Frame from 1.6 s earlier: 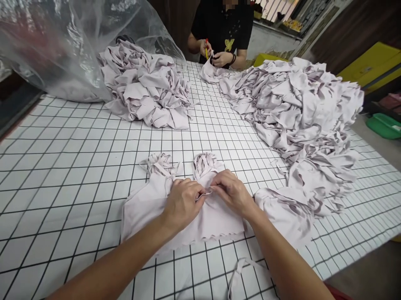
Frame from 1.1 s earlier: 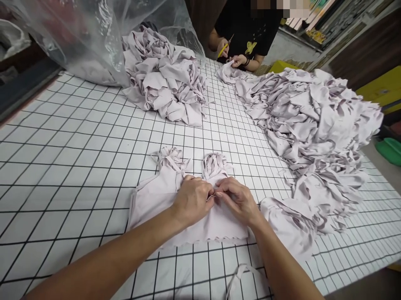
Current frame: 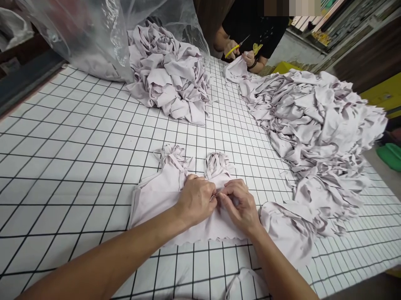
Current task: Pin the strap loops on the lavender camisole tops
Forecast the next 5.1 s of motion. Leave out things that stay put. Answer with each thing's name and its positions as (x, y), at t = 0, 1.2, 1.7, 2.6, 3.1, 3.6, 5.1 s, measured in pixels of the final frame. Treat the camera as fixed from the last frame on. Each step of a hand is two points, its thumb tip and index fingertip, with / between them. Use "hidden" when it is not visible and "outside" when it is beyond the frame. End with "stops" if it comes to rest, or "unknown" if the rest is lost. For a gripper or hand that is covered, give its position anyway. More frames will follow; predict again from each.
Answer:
lavender camisole top: (192, 216) (190, 213) (191, 212) (190, 199) (187, 206) stops
lavender camisole top: (291, 233) (291, 233) (291, 233) (291, 233) (291, 233) (359, 295) outside
left hand: (212, 196)/(213, 199) (218, 195)/(215, 199) (217, 195)/(211, 200) (220, 191)/(225, 180) (188, 193)/(197, 175) (266, 245)/(260, 216) outside
right hand: (223, 195)/(222, 198) (230, 176)/(230, 177) (224, 143)/(232, 147) (245, 166)/(241, 165) (241, 201)/(243, 182) (320, 214)/(308, 212) outside

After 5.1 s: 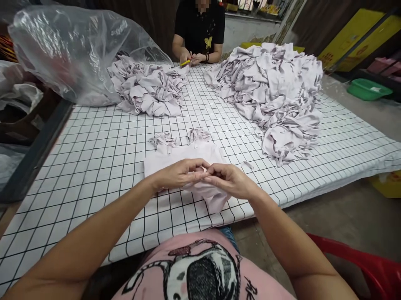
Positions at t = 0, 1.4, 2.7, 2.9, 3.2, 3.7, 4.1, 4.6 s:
lavender camisole top: (209, 190) (195, 160) (61, 85) (28, 70) (27, 69) (128, 70) (181, 147) (185, 163)
left hand: (208, 176)/(212, 178) (147, 133)/(139, 132) unknown
right hand: (207, 180)/(207, 183) (246, 147)/(251, 146) (150, 159)/(155, 158) (149, 146)/(153, 147) (137, 133)/(137, 138) (196, 75)/(193, 78) (224, 147)/(214, 144) (226, 168)/(216, 163)

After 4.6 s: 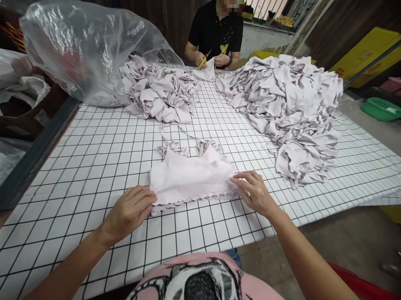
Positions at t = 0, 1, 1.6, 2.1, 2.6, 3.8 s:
left hand: (150, 202)/(158, 200) (193, 181)/(195, 168) (193, 182)/(197, 167) (194, 182)/(195, 163) (192, 182)/(194, 172) (176, 151)/(178, 140)
right hand: (239, 187)/(228, 181) (162, 152)/(172, 152) (168, 109)/(166, 118) (197, 163)/(195, 164) (182, 165)/(188, 171) (194, 161)/(193, 164)

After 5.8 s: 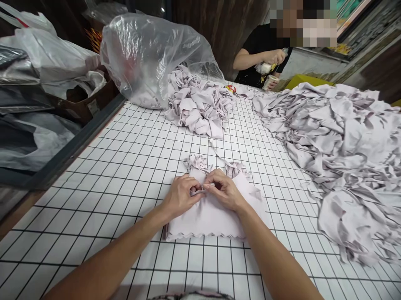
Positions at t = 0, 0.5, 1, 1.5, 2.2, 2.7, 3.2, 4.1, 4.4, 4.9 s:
lavender camisole top: (213, 211) (213, 212) (213, 212) (213, 212) (213, 212) (214, 211) (209, 210) (223, 206) (216, 204) (216, 203)
left hand: (202, 193)/(197, 195) (200, 194)/(193, 197) (199, 194)/(194, 197) (199, 193)/(195, 197) (205, 194)/(199, 197) (203, 194)/(198, 197) (201, 191)/(197, 188) (219, 207)/(222, 189) (248, 207)/(251, 192) (249, 209)/(252, 193)
right hand: (205, 185)/(205, 188) (204, 190)/(204, 191) (204, 190)/(205, 192) (204, 190)/(205, 192) (206, 191)/(207, 194) (218, 170)/(217, 172) (191, 149)/(200, 156) (252, 183)/(250, 173) (235, 171)/(240, 174) (242, 179)/(241, 172)

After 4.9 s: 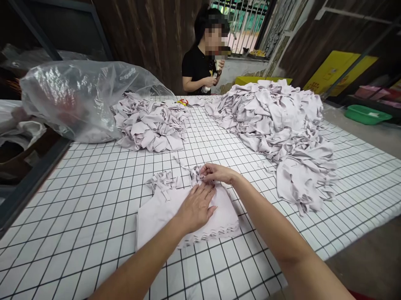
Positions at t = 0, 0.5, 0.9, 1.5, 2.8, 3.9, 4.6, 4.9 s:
left hand: (217, 207)/(217, 190) (217, 207)/(218, 190) (216, 207)/(216, 192) (216, 205)/(215, 191) (214, 205)/(217, 190) (204, 198)/(199, 194) (201, 195)/(200, 199) (201, 196)/(202, 201)
right hand: (203, 181)/(202, 175) (201, 175)/(205, 174) (245, 222)/(233, 212) (213, 192)/(221, 193) (233, 248)/(229, 252) (209, 181)/(211, 185) (202, 192)/(203, 192) (203, 194)/(206, 196)

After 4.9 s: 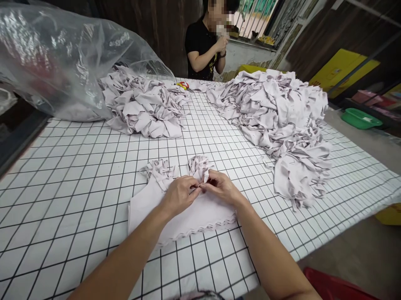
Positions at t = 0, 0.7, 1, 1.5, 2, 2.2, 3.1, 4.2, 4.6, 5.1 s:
right hand: (202, 185)/(205, 188) (200, 186)/(202, 189) (201, 187)/(203, 190) (204, 186)/(208, 188) (203, 187)/(203, 188) (202, 186)/(204, 188) (201, 187)/(201, 189) (204, 191)/(205, 193) stops

